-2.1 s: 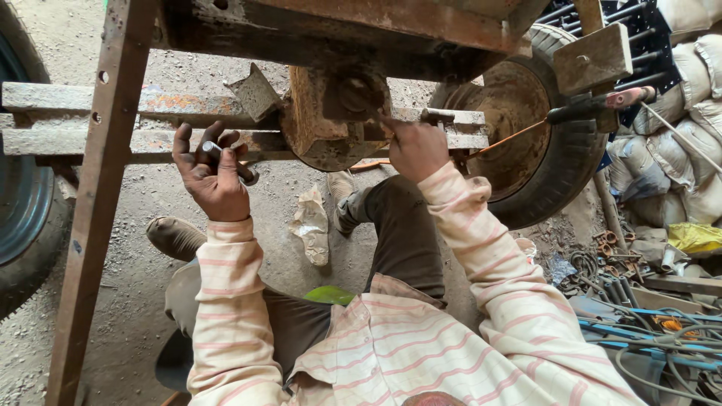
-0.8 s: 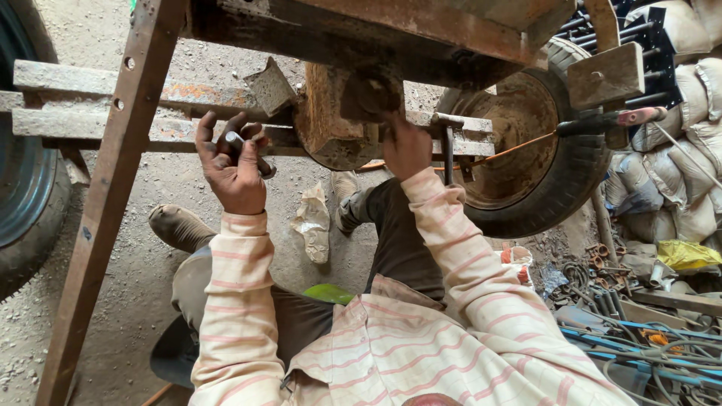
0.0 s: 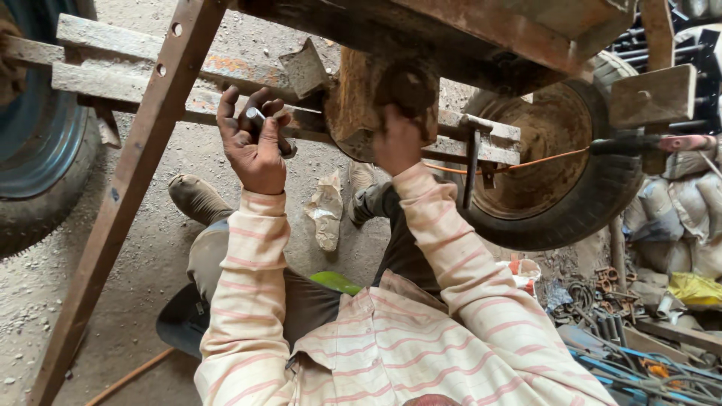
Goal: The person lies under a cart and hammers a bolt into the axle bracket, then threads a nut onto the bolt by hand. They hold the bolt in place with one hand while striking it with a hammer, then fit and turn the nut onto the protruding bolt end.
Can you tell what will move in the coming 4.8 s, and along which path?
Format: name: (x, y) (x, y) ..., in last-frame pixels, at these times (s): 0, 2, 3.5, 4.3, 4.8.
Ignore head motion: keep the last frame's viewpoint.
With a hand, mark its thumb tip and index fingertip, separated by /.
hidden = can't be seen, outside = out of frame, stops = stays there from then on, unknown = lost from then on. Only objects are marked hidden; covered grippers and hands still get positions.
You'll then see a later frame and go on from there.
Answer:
long steel hex bolt: (270, 131) (302, 108) (341, 220) (334, 210) (337, 215)
left hand: (272, 118)/(235, 89) (315, 112)/(308, 89) (337, 217)/(333, 199) (341, 222)/(306, 203) (340, 220)/(326, 202)

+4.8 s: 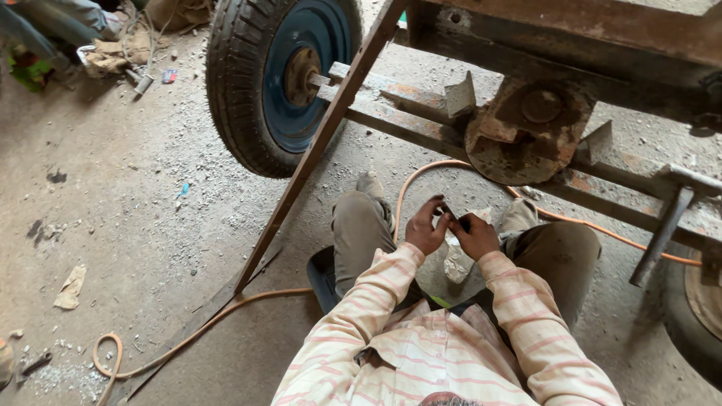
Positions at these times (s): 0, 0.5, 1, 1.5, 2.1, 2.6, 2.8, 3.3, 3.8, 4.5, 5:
long steel hex bolt: (450, 215) (454, 222) (442, 217) (444, 218) (459, 218) (468, 210) (474, 211) (467, 219) (470, 225) (450, 162) (433, 150)
steel hex nut: hidden hidden hidden hidden hidden hidden hidden hidden (233, 241) (408, 120) (405, 109)
steel hex nut: hidden hidden hidden hidden hidden hidden hidden hidden (245, 256) (407, 134) (401, 126)
left hand: (448, 216)/(441, 196) (447, 217)/(442, 199) (434, 215)/(428, 197) (436, 216)/(433, 199) (453, 226)/(444, 201) (351, 210)/(357, 197) (216, 238)/(236, 220) (105, 275)/(120, 236) (220, 237)/(228, 231) (405, 125)/(408, 96) (404, 120)/(403, 85)
right hand: (449, 223)/(460, 225) (446, 223)/(458, 225) (440, 226)/(452, 224) (442, 227)/(453, 225) (458, 224)/(466, 222) (468, 216)/(469, 219) (466, 217)/(470, 219) (460, 225)/(465, 227) (462, 232)/(468, 233) (446, 171)/(450, 158) (430, 158)/(434, 145)

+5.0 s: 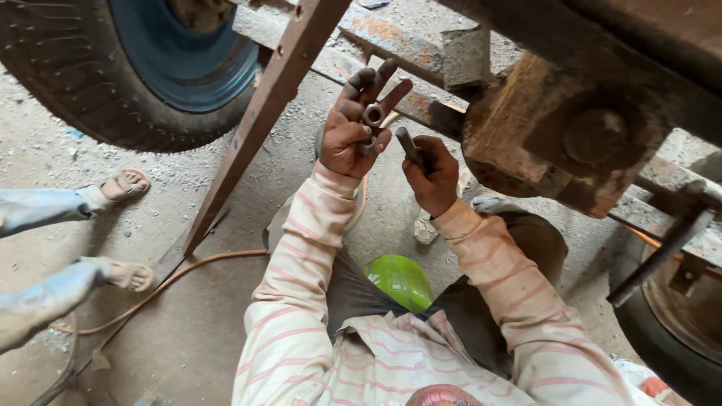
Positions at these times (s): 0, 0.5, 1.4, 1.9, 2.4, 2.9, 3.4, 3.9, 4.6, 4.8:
long steel hex bolt: (411, 150) (408, 142) (414, 144) (401, 170) (400, 166) (432, 139) (434, 143) (435, 143) (411, 136) (405, 137)
steel hex nut: (373, 114) (360, 94) (362, 87) (383, 99) (380, 99) (390, 121) (399, 141) (383, 144) (352, 123) (353, 125)
steel hex nut: (367, 144) (359, 143) (366, 140) (385, 155) (386, 156) (414, 141) (415, 141) (404, 143) (371, 110) (373, 113)
left hand: (371, 132)/(370, 69) (351, 100)/(360, 66) (348, 93)/(367, 73) (369, 106)/(387, 84) (366, 107)/(386, 82) (388, 133)/(400, 117) (409, 157)/(420, 129) (407, 159)/(402, 127) (385, 122)/(369, 103) (388, 125)/(371, 107)
right hand: (407, 162)/(413, 143) (404, 157)/(410, 138) (404, 155)/(411, 135) (389, 168)/(397, 140) (388, 171)/(391, 143) (426, 138)/(413, 149) (427, 146)/(416, 152) (422, 148)/(416, 147) (402, 147)/(398, 140) (397, 147)/(395, 141)

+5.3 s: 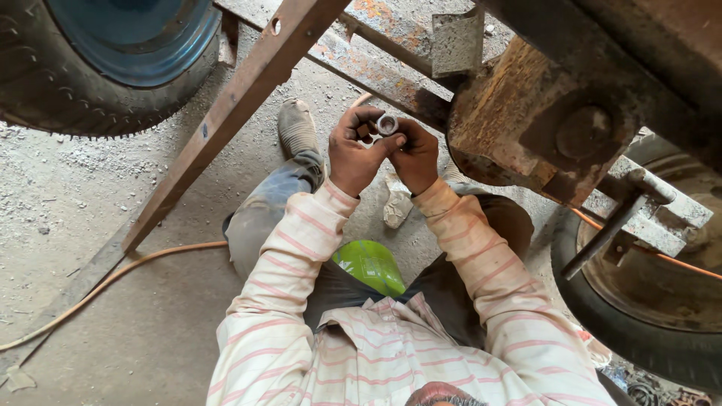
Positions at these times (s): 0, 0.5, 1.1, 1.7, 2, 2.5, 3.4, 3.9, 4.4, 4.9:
long steel hex bolt: (396, 134) (394, 132) (393, 135) (413, 144) (424, 134) (417, 139) (398, 140) (391, 154) (394, 159) (388, 151)
steel hex nut: (364, 132) (363, 131) (358, 122) (391, 134) (404, 127) (396, 131) (380, 129) (385, 138) (391, 143) (384, 137)
steel hex nut: (387, 124) (386, 123) (348, 104) (359, 122) (367, 136) hidden hidden (362, 149) (360, 143) (358, 138)
left hand: (400, 138)/(381, 116) (398, 138)/(381, 116) (350, 109)/(354, 100) (360, 128)/(362, 109) (381, 145)/(386, 114) (395, 149)/(397, 118) (382, 148)/(383, 115) (383, 158)/(390, 104) (388, 164)/(383, 88) (383, 148)/(362, 73)
right hand: (382, 141)/(386, 125) (386, 141)/(397, 130) (382, 142)/(395, 130) (389, 150)/(391, 125) (408, 140)/(394, 123) (409, 141)/(397, 137) (388, 148)/(404, 136) (400, 147)/(384, 148) (403, 164)/(389, 153) (379, 164)/(387, 156)

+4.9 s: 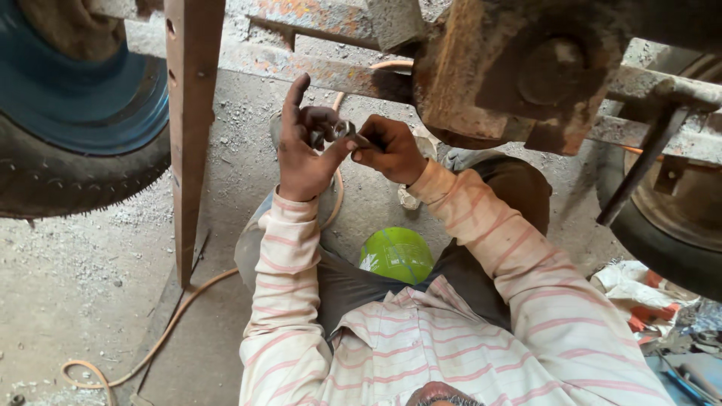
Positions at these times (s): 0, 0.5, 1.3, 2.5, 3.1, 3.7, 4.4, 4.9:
long steel hex bolt: (361, 141) (351, 143) (348, 133) (378, 131) (385, 120) (376, 120) (372, 120) (367, 117)
steel hex nut: (343, 131) (340, 139) (337, 121) (373, 124) (384, 119) (379, 125) (376, 126) (372, 121)
steel hex nut: (317, 140) (313, 137) (306, 132) hidden hidden hidden (322, 95) (339, 86)
left hand: (346, 142)/(299, 74) (338, 154)/(304, 80) (335, 132)/(304, 68) (360, 135)/(328, 64) (361, 114)/(322, 55) (364, 124)/(338, 66) (322, 111)/(305, 43) (331, 91)/(338, 67)
right hand: (355, 157)/(362, 146) (345, 160)/(354, 146) (342, 147)/(347, 137) (365, 146)/(382, 141) (370, 135)/(378, 86) (370, 134)/(379, 82) (365, 134)/(368, 102) (365, 133)/(368, 105)

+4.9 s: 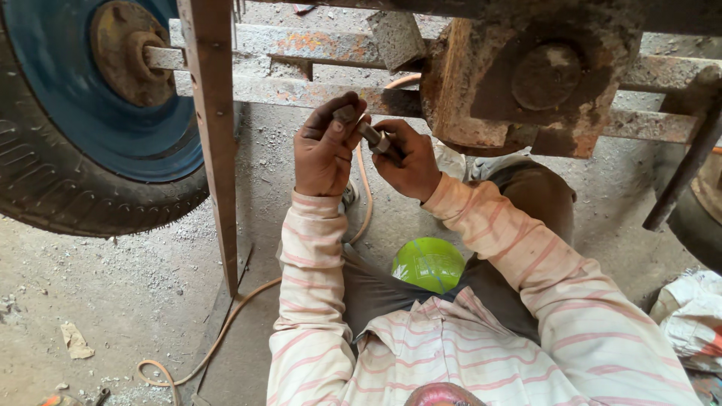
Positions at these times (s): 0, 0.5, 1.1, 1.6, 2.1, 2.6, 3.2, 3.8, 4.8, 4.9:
long steel hex bolt: (377, 140) (377, 139) (380, 136) (371, 156) (374, 168) (355, 146) (351, 137) (353, 134) (411, 240) (419, 241)
steel hex nut: (381, 143) (376, 139) (377, 136) (370, 155) (371, 164) (352, 144) (350, 136) (352, 133) (409, 240) (417, 241)
steel hex nut: (345, 115) (358, 119) (360, 119) (353, 140) (361, 153) (343, 138) (338, 123) (342, 122) (388, 226) (392, 225)
left hand: (338, 121)/(344, 98) (348, 124)/(353, 110) (355, 130)/(347, 110) (345, 146)/(324, 90) (351, 145)/(326, 89) (334, 138)/(297, 83) (334, 121)/(305, 71) (338, 130)/(310, 70) (382, 232)/(382, 217) (386, 231)/(389, 216)
right hand: (376, 154)/(376, 128) (374, 153)/(375, 124) (377, 148)/(382, 120) (379, 162)/(375, 152) (381, 154)/(369, 161) (362, 148)/(353, 151) (363, 140)/(355, 148) (362, 138)/(355, 145) (412, 247)/(409, 241) (418, 247)/(414, 243)

